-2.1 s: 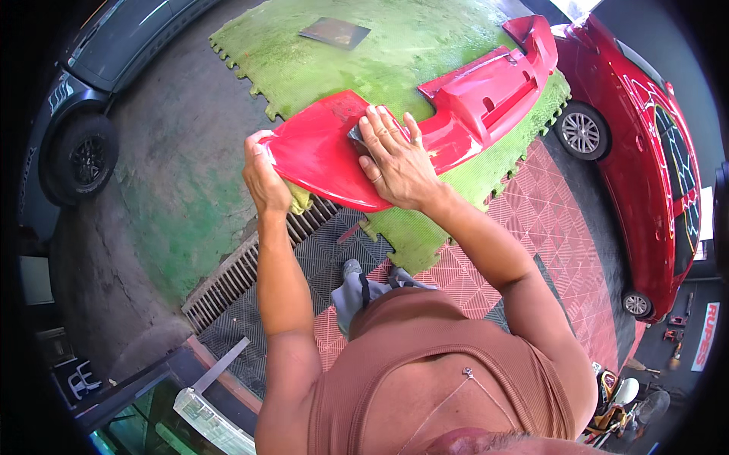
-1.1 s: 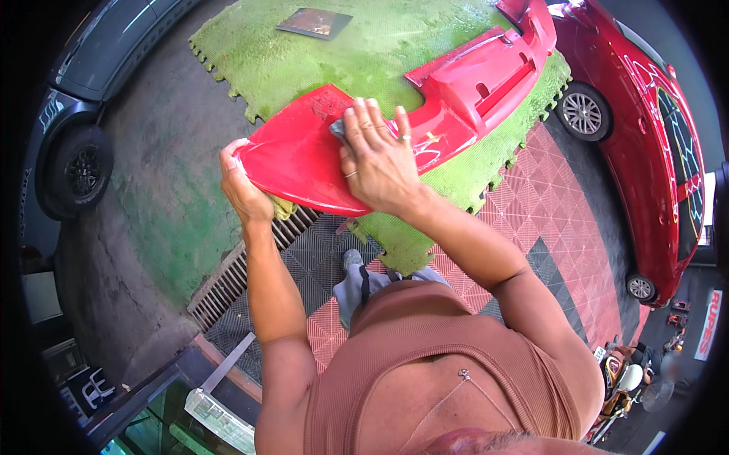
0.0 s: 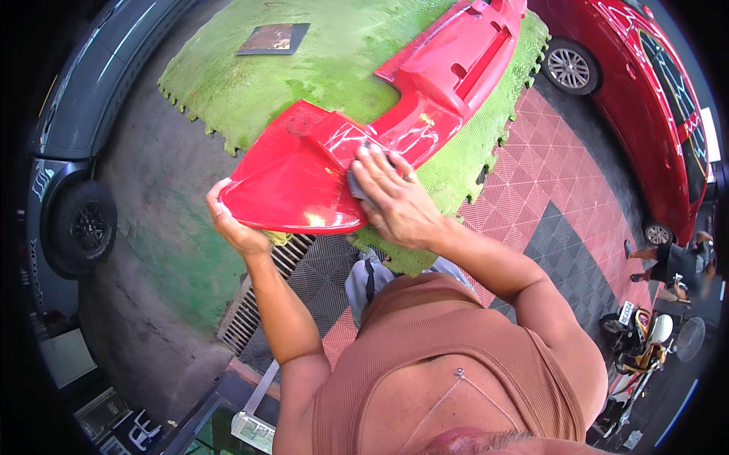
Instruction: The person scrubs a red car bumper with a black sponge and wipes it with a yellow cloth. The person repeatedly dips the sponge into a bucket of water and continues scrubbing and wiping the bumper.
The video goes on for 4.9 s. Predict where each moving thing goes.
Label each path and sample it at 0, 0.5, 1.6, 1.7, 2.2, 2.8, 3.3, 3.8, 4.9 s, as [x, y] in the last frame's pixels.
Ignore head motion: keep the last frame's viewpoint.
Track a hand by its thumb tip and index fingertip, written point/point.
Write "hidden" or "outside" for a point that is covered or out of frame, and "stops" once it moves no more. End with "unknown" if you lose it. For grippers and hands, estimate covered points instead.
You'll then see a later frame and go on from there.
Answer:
red car bumper: [431, 89] [428, 91] [431, 109] [436, 106] [425, 93] stops
black sponge pad: [362, 182] [338, 173] [360, 160] [358, 160] [345, 164] [343, 172] [321, 147] [372, 195] [352, 191]
left hand: [211, 205]/[227, 178] [205, 208]/[220, 181] [236, 173]/[229, 174] [240, 162]/[226, 168] [237, 188]/[223, 183] stops
right hand: [366, 200]/[358, 156] [357, 200]/[340, 158] [366, 177]/[348, 143] [379, 186]/[361, 150] [358, 191]/[344, 152] [347, 190]/[335, 147] [332, 177]/[326, 134] [376, 214]/[363, 172] [356, 213]/[347, 172]

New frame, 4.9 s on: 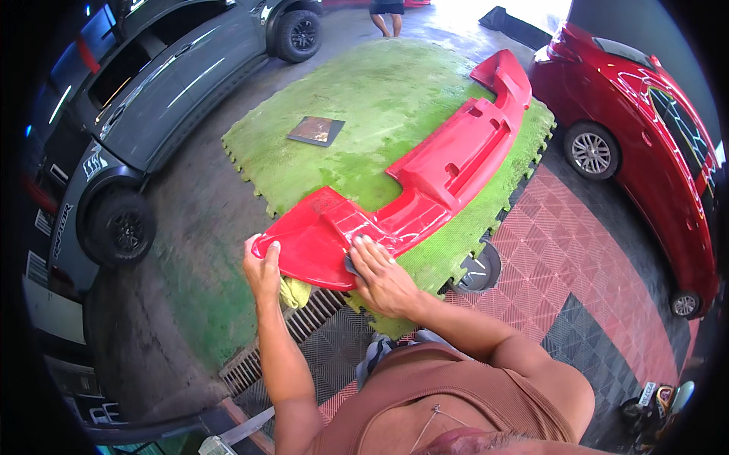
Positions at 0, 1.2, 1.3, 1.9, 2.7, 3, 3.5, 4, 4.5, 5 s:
red car bumper: [428, 191] [428, 189] [431, 187] [432, 188] [426, 188] [416, 208] [416, 200] [424, 197] [428, 195] [431, 193]
black sponge pad: [357, 263] [368, 263] [350, 248] [314, 279] [360, 278] [384, 268] [343, 273] [371, 270] stops
left hand: [273, 242]/[263, 234] [269, 243]/[258, 233] [269, 241]/[259, 232] [268, 239]/[258, 232] [266, 241]/[256, 232] [290, 233]/[278, 228] [284, 228]/[273, 223] [284, 227]/[272, 224] unknown
right hand: [357, 281]/[355, 247] [366, 277]/[362, 243] [352, 264]/[350, 228] [326, 305]/[313, 265] [364, 300]/[357, 260] [388, 281]/[375, 256] [349, 282]/[333, 258] [373, 280]/[361, 257] [373, 282]/[359, 257] [366, 282]/[352, 259]

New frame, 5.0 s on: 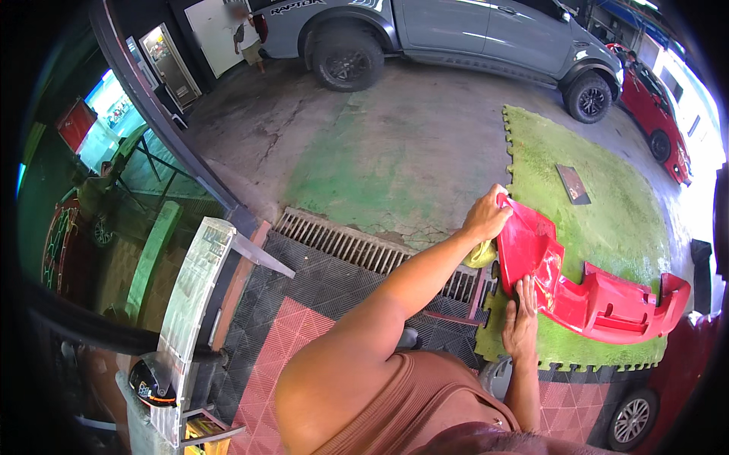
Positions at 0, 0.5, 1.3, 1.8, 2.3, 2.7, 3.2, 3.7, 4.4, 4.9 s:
black sponge pad: [518, 295] [520, 301] [515, 292] [518, 293] [523, 301] [523, 300] [522, 300] [517, 297] [517, 295] [543, 305]
left hand: [508, 207]/[501, 194] [506, 207]/[500, 192] [496, 202]/[494, 188] [493, 201]/[490, 187] [506, 207]/[499, 192] [507, 205]/[499, 190] [504, 204]/[497, 190] [496, 201]/[493, 188] stops
right hand: [510, 300]/[519, 278] [513, 307]/[522, 286] [503, 307]/[515, 287] [510, 305]/[516, 288] [520, 307]/[525, 291] [521, 305]/[530, 286] [520, 306]/[529, 286] [511, 305]/[516, 288] [509, 306]/[515, 288] [549, 311]/[543, 298]

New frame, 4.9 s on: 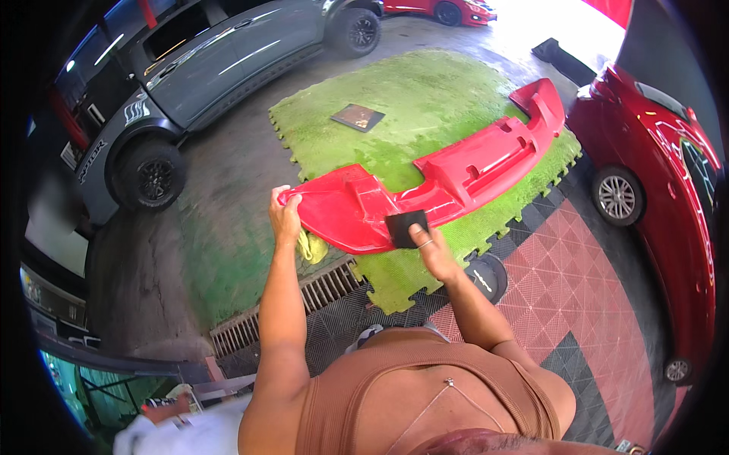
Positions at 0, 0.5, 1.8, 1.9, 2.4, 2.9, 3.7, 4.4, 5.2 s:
red car bumper: [450, 189] [446, 187] [440, 185] [438, 185] [437, 185] [431, 187] [441, 168] [448, 151] [500, 148]
black sponge pad: [407, 229] [656, 326] [439, 237] [438, 239] [431, 241] [509, 272] [434, 418] [413, 429] [337, 442]
left hand: [296, 195]/[288, 187] [293, 197]/[287, 188] [303, 196]/[297, 189] [303, 196]/[297, 188] [301, 196]/[295, 188] [297, 180]/[289, 174] [305, 178]/[299, 173] [294, 155]/[288, 151] [369, 148]/[366, 144]
right hand: [414, 229]/[403, 223] [650, 343]/[663, 315] [449, 235]/[439, 246] [447, 237]/[438, 248] [433, 232]/[444, 220] [502, 270]/[500, 269] [431, 423]/[438, 421] [409, 432]/[415, 431] [336, 444]/[340, 446]

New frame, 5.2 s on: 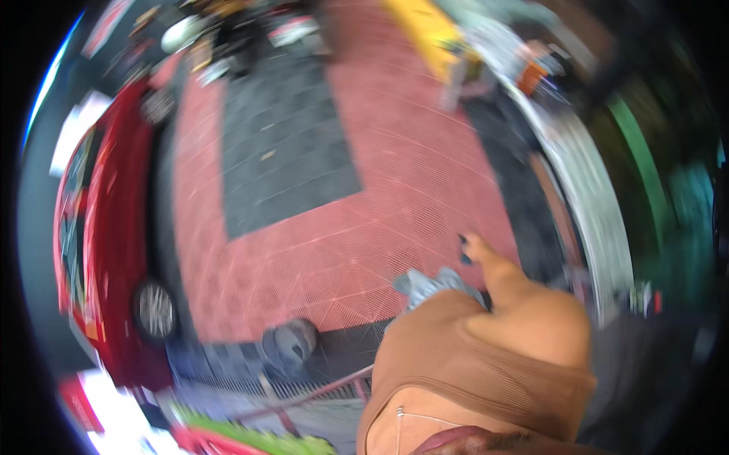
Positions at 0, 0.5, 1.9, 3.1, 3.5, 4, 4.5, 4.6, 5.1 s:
red car bumper: [216, 446] outside outside outside outside outside outside outside outside
black sponge pad: [465, 249] [406, 217] [263, 400] outside outside outside outside outside outside
right hand: [466, 248]/[465, 240] [405, 213]/[402, 207] [252, 404]/[254, 404] [321, 453]/outside [323, 448]/outside [317, 444]/outside [304, 445]/outside [305, 453]/outside outside

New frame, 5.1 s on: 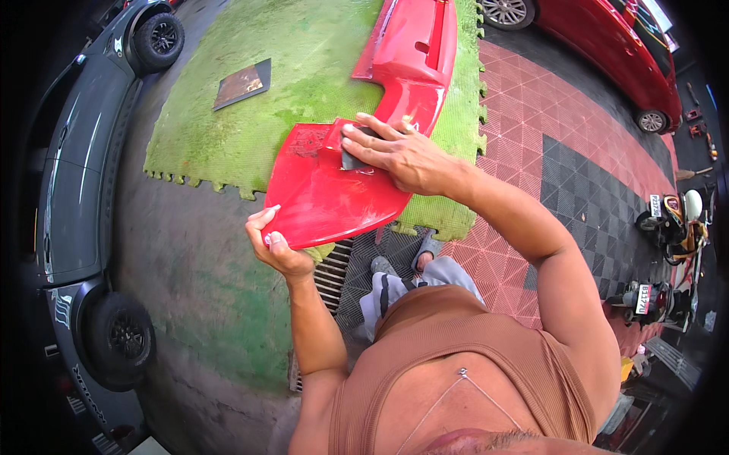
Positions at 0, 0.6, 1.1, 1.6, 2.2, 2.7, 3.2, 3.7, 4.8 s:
red car bumper: [410, 74] [408, 71] [405, 73] [403, 72] [394, 74] [394, 75] [393, 76] [397, 79] [405, 74]
black sponge pad: [359, 150] [368, 155] [360, 149] [339, 153] [348, 158] [344, 151] [339, 161] [384, 161] [395, 165]
right hand: [394, 168]/[349, 143] [392, 167]/[353, 141] [391, 165]/[352, 137] [366, 172]/[335, 141] [371, 175]/[343, 143] [362, 173]/[340, 137] [358, 173]/[341, 138] [402, 176]/[367, 149] [418, 174]/[374, 167]

